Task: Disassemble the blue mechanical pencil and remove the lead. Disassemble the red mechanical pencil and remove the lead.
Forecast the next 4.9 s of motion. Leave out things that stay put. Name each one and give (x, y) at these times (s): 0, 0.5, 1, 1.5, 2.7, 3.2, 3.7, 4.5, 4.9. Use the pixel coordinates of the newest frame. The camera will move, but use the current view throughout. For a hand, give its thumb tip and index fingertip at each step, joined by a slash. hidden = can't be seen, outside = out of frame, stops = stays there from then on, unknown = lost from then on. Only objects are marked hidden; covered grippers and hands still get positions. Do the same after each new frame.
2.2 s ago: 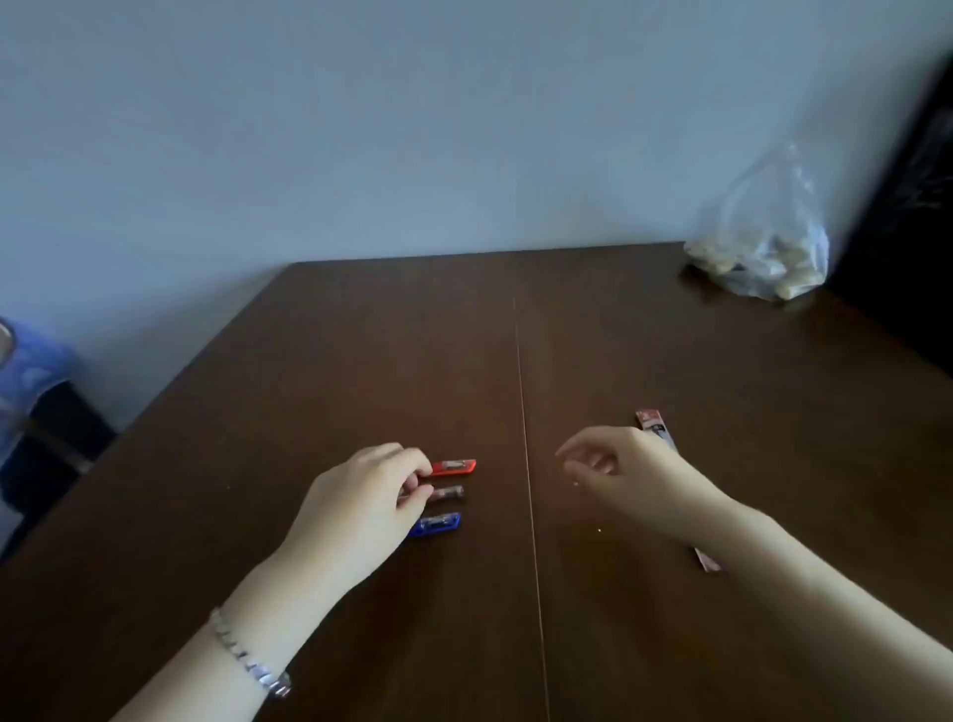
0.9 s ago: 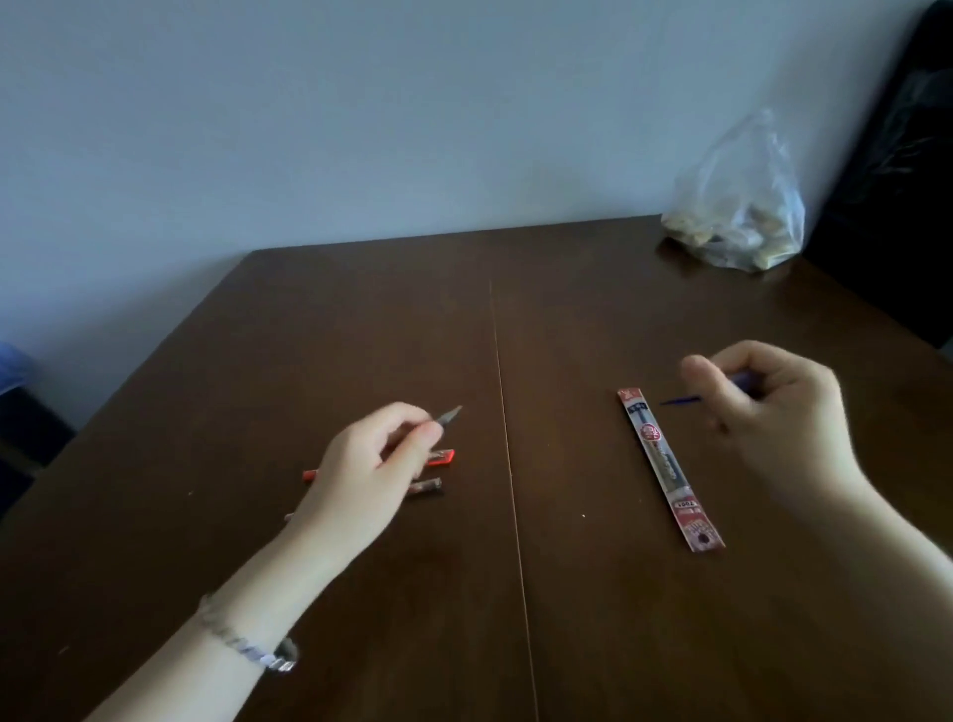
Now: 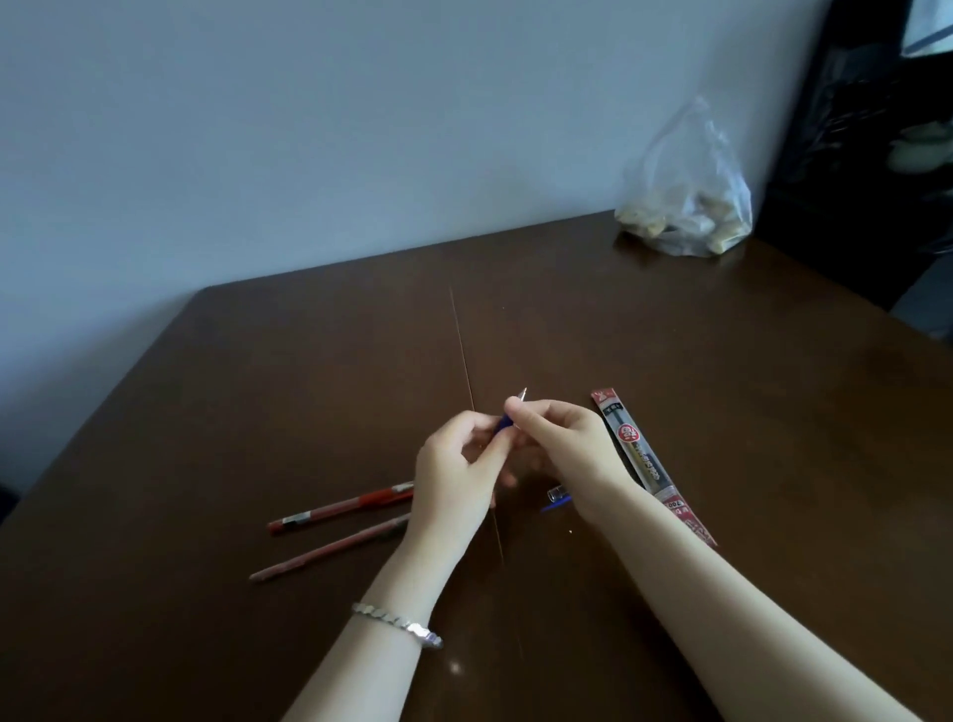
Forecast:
blue-grip pen: (491, 433) (473, 453) (477, 453) (482, 450) hidden (432, 554) stops
slim clear red pen: (337, 546) (337, 546) (337, 546) (337, 546) (337, 546) (337, 546) (435, 458) (399, 440) (435, 458)
clear pen cap: hidden hidden hidden hidden hidden hidden (473, 435) (520, 463) (518, 460)
dark metal pen tip cone: (520, 397) (523, 414) (520, 409) (523, 408) (571, 450) hidden hidden hidden hidden
clear pen tip cone: hidden hidden hidden hidden hidden hidden hidden (422, 383) (483, 398)
left hand: (514, 425)/(517, 433) (504, 444)/(514, 440) (502, 431)/(525, 458) (505, 437)/(526, 463) unknown
right hand: (500, 400)/(498, 427) (501, 415)/(502, 434) (501, 417)/(498, 430) (508, 415)/(497, 425) (568, 448)/(560, 439) (556, 427)/(540, 414) (480, 441)/(475, 417) (517, 444)/(523, 434) (509, 416)/(504, 412)

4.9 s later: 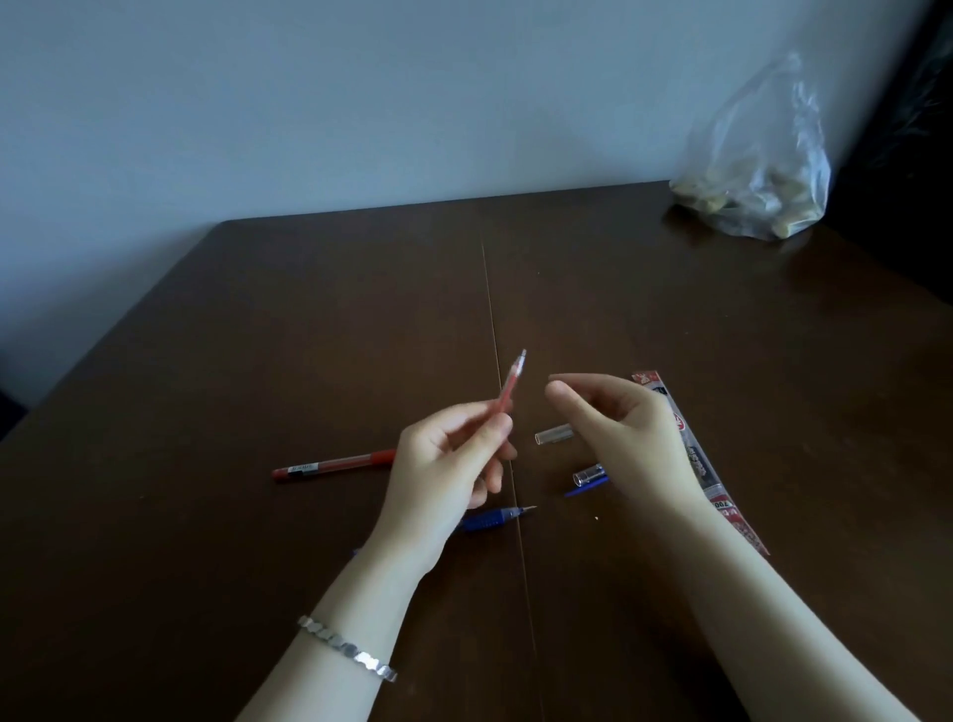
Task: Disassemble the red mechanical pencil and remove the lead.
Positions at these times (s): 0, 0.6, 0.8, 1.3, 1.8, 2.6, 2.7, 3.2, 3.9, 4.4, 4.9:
slim clear red pen: (494, 417) (510, 441) (513, 443) (525, 438) (528, 474) (517, 441) (515, 442) (549, 416) (510, 416) (506, 425) (509, 431)
clear pen tip cone: (520, 362) hidden hidden hidden (488, 389) (483, 394) (482, 393) (548, 350) (564, 362) (568, 383) (596, 391)
left hand: (507, 419)/(522, 404) (535, 440)/(541, 419) (535, 443)/(554, 433) (538, 447)/(547, 470) (476, 398)/(524, 385) (476, 399)/(504, 381) (482, 405)/(509, 392) (543, 445)/(534, 408) (511, 430)/(517, 420) (518, 432)/(512, 434) (515, 434)/(515, 439)
right hand: (546, 385)/(540, 381) (553, 393)/(536, 401) (556, 395)/(540, 406) (563, 392)/(537, 404) (506, 418)/(481, 459) (494, 418)/(479, 462) (497, 418)/(487, 466) (543, 394)/(516, 378) (562, 383)/(540, 383) (554, 393)/(538, 391) (560, 394)/(549, 402)

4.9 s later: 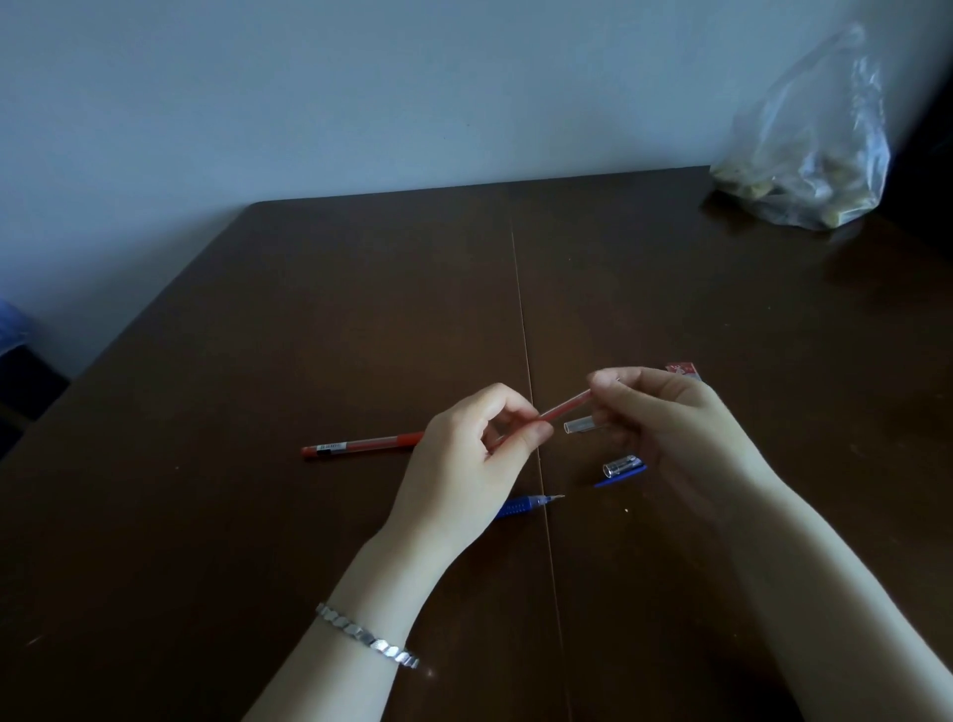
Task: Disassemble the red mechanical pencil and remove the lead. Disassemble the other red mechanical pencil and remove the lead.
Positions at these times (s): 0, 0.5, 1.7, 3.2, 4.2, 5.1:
slim clear red pen: (542, 417) (491, 458) (478, 446) stops
red-grip pen: (381, 442) (381, 442) (486, 417) (521, 389) (544, 405) (525, 406)
clear pen tip cone: (630, 381) (650, 388) hidden hidden hidden hidden
metal pen tip cone: hidden hidden hidden (591, 351) (599, 361) (595, 373)
left hand: (547, 420)/(547, 426) (498, 450)/(493, 453) (540, 406)/(538, 396) (561, 382)/(555, 366) (573, 392)/(577, 424) (559, 403)/(571, 420)
right hand: (596, 381)/(582, 389) (655, 380)/(643, 362) (549, 390)/(536, 391) (571, 362)/(567, 388) (575, 370)/(554, 368) (571, 374)/(555, 375)

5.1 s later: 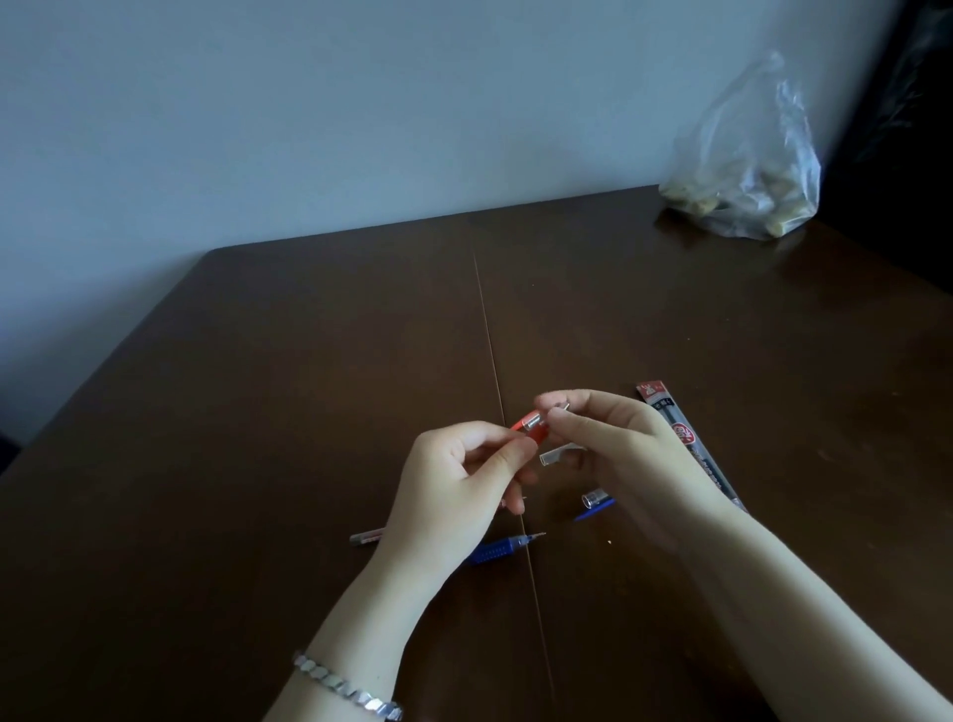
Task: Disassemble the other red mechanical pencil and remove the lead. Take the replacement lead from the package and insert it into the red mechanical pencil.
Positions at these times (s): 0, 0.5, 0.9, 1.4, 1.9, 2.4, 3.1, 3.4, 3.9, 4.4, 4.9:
red-grip pen: (494, 448) (466, 453) (471, 453) (437, 436) (464, 454) (449, 453) (428, 452) (436, 472) (401, 486) stops
red refill package: (695, 450) (695, 450) (695, 450) (695, 450) (695, 450) (695, 450) (695, 450) (695, 450) (676, 429) (446, 557) (477, 545)
red ink refill: hidden hidden hidden hidden hidden (528, 415) (496, 392) stops
metal pen tip cone: (561, 408) (581, 403) (593, 400) (605, 397) hidden hidden hidden (613, 399) stops
left hand: (530, 440)/(543, 457) (508, 431)/(521, 442) (505, 439)/(518, 447) (474, 413)/(481, 414) (508, 443)/(518, 431) (499, 439)/(506, 424) (464, 438)/(466, 425) (464, 452)/(466, 439) (467, 408)/(470, 387) (514, 421)/(525, 450) (558, 479)/(575, 492)
right hand: (538, 410)/(523, 411) (531, 421)/(524, 396) (529, 426)/(523, 432) (611, 397)/(595, 393) (514, 441)/(502, 431) (536, 440)/(526, 429) (549, 375)/(534, 370) (655, 407)/(668, 382) (651, 394)/(640, 394) (547, 440)/(531, 432) (572, 438)/(554, 446)

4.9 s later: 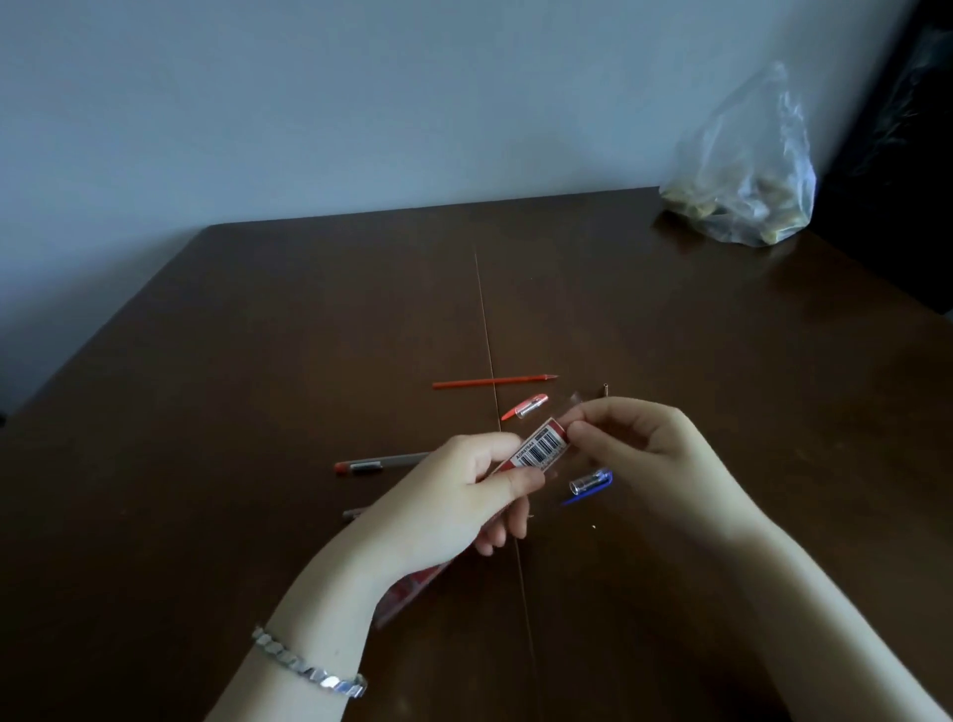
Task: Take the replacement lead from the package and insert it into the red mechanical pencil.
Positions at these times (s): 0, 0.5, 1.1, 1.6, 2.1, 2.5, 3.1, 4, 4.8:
red-grip pen: (405, 462) (405, 462) (405, 462) (405, 462) (405, 462) (405, 462) (441, 427) (445, 450) (451, 458)
red refill package: (471, 518) (494, 480) (459, 520) (444, 519) (543, 521) (501, 581) stops
yellowish ink refill: hidden hidden (603, 394) (682, 371) (681, 398) (643, 413) (586, 426) (565, 435) (553, 405)
black ink refill: hidden hidden (582, 397) (663, 510) (776, 668) stops
tiny black refill tip cover: hidden hidden hidden hidden (658, 483) (647, 504) hidden hidden (613, 384)
left hand: (549, 463)/(565, 476) (535, 472)/(534, 497) (535, 453)/(535, 479) (516, 467)/(516, 472) (574, 530)/(568, 526) (600, 519)/(574, 476) (465, 419)/(470, 400) (471, 446)/(484, 426) (486, 443)/(494, 419)
right hand: (564, 425)/(547, 431) (550, 472)/(535, 460) (613, 389)/(599, 393) (700, 340)/(687, 337) (681, 347)/(664, 342) (637, 368)/(621, 361) (566, 427)/(552, 405) (562, 438)/(544, 426) (595, 394)/(588, 376)

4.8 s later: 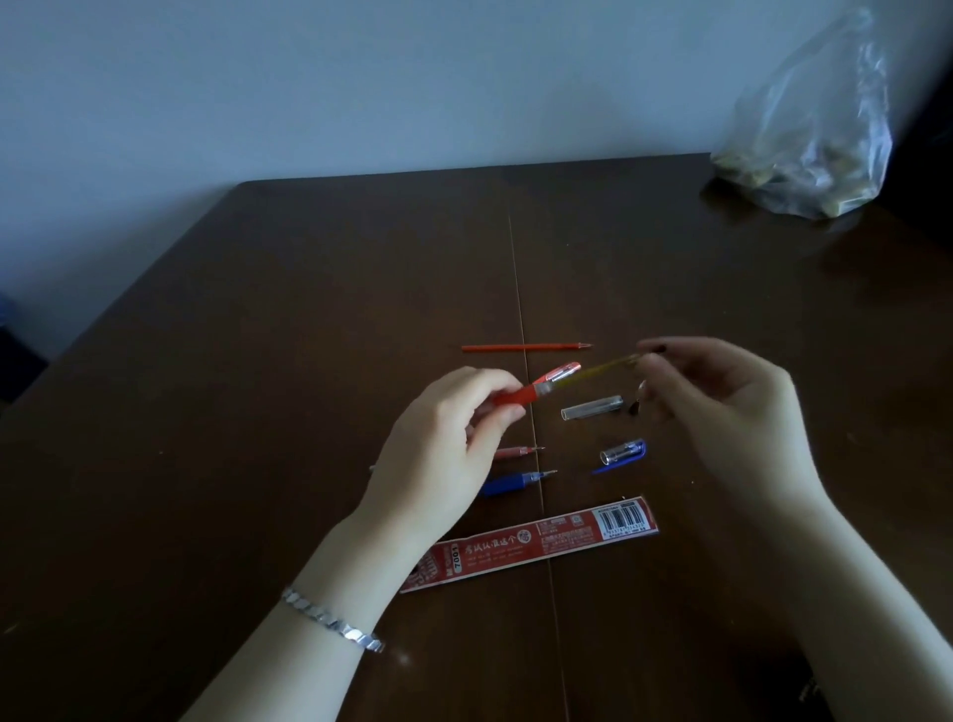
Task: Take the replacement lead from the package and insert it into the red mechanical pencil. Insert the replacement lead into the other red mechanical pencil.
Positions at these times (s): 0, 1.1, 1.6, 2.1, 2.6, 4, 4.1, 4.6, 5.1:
slim clear red pen: (502, 453) (502, 453) (502, 453) (475, 423) (450, 387) (505, 428) (492, 418) (469, 408) (474, 400)
red-grip pen: (488, 411) (458, 414) (390, 416) (365, 423) stops
red ink refill: hidden hidden hidden hidden (565, 358) (528, 356) stops
black ink refill: (839, 647) (839, 647) (839, 647) (839, 647) (839, 647) (785, 447) (792, 293) (634, 321) (616, 330)
tiny black refill tip cover: (658, 350) hidden (615, 340) (609, 342) (609, 342) (609, 342) (609, 342) hidden hidden
left hand: (519, 405)/(527, 381) (515, 411)/(528, 419) (465, 403)/(465, 380) (502, 412)/(507, 402) (472, 389)/(478, 380) (508, 405)/(516, 391) (500, 394)/(507, 382) (505, 395)/(518, 384) (510, 388)/(522, 374)
right hand: (637, 359)/(632, 341) (554, 392)/(554, 394) (624, 336)/(608, 331) (598, 392)/(582, 376) (633, 339)/(624, 337) (728, 451)/(742, 461) (729, 301)/(737, 301) (623, 328)/(609, 313) (624, 331)/(605, 326)

